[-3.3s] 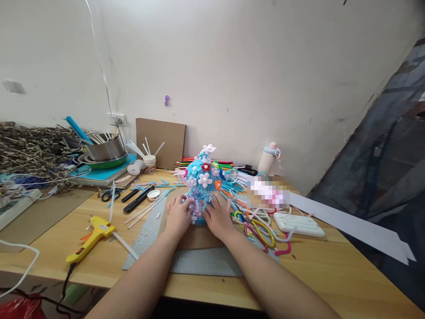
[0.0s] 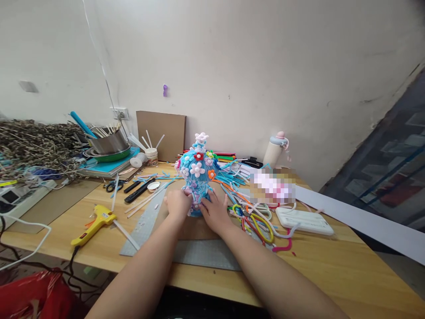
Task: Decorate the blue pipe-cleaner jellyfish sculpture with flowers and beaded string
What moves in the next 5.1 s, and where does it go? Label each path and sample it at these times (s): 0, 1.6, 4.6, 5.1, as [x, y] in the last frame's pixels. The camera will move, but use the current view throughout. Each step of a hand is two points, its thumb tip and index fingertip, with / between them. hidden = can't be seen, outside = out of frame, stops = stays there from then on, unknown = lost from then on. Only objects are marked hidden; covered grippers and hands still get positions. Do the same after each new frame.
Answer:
blue pipe-cleaner jellyfish sculpture with flowers: [197, 178] [205, 181] [208, 183] [209, 181]
left hand: [190, 194]/[187, 197] [181, 198]/[180, 193] [182, 204]/[184, 188] [182, 201]/[181, 192]
right hand: [200, 205]/[198, 201] [210, 202]/[207, 199] [220, 206]/[216, 198] [224, 199]/[223, 190]

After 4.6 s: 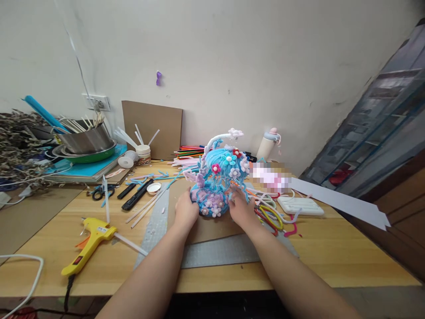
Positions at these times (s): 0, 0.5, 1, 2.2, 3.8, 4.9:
left hand: [192, 204]/[191, 187] [192, 201]/[189, 191] [195, 205]/[198, 196] stops
right hand: [232, 201]/[226, 193] [233, 194]/[230, 185] [226, 191]/[226, 192] [219, 194]/[220, 192] [220, 201]/[217, 201] [231, 196]/[220, 197]

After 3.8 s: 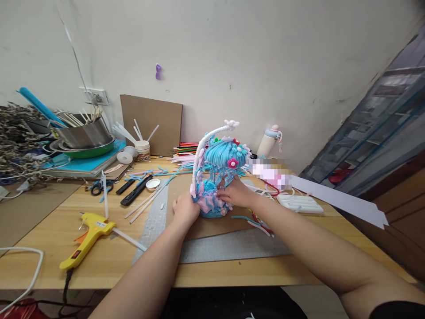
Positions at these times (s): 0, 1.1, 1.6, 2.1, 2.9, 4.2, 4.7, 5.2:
blue pipe-cleaner jellyfish sculpture with flowers: [217, 175] [219, 176] [217, 177] [204, 175] [211, 175] stops
left hand: [196, 201]/[197, 191] [197, 202]/[198, 191] [192, 199]/[192, 187] [187, 197]/[187, 186] [190, 196]/[188, 182] [179, 192]/[176, 182] [179, 195]/[178, 188] [181, 193]/[179, 186]
right hand: [220, 198]/[216, 198] [230, 194]/[219, 194] [231, 188]/[225, 185] [222, 190]/[221, 185] [233, 188]/[226, 187] [244, 177]/[248, 187] [252, 179]/[250, 176] [296, 166]/[296, 171]

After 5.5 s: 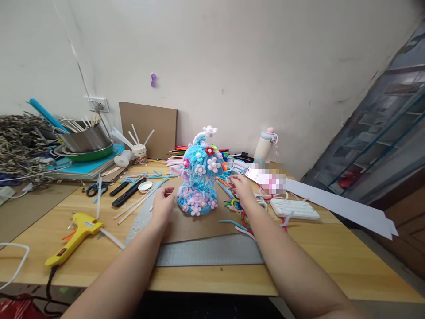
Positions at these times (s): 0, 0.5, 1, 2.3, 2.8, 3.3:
right hand: [231, 178]/[232, 177] [230, 176]/[228, 176] [221, 182]/[218, 183] [217, 184]/[216, 185] stops

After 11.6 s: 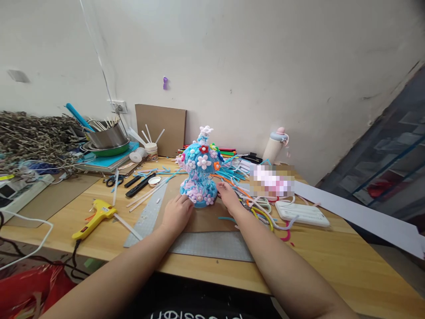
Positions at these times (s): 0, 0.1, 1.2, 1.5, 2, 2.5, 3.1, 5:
left hand: [192, 204]/[192, 207] [190, 203]/[190, 204] [179, 203]/[178, 191] [179, 206]/[182, 189] [177, 205]/[178, 189] [178, 203]/[177, 190] [178, 204]/[178, 190] [182, 211]/[179, 204]

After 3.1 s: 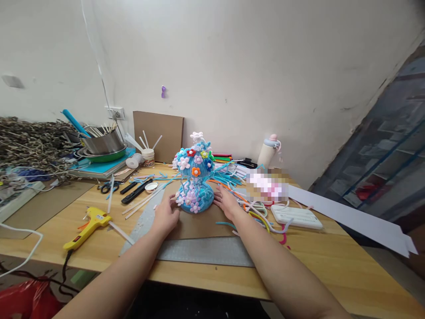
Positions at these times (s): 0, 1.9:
blue pipe-cleaner jellyfish sculpture with flowers: [195, 176] [198, 185]
left hand: [176, 210]/[176, 196] [180, 216]/[178, 209]
right hand: [219, 185]/[213, 186] [208, 174]/[205, 174]

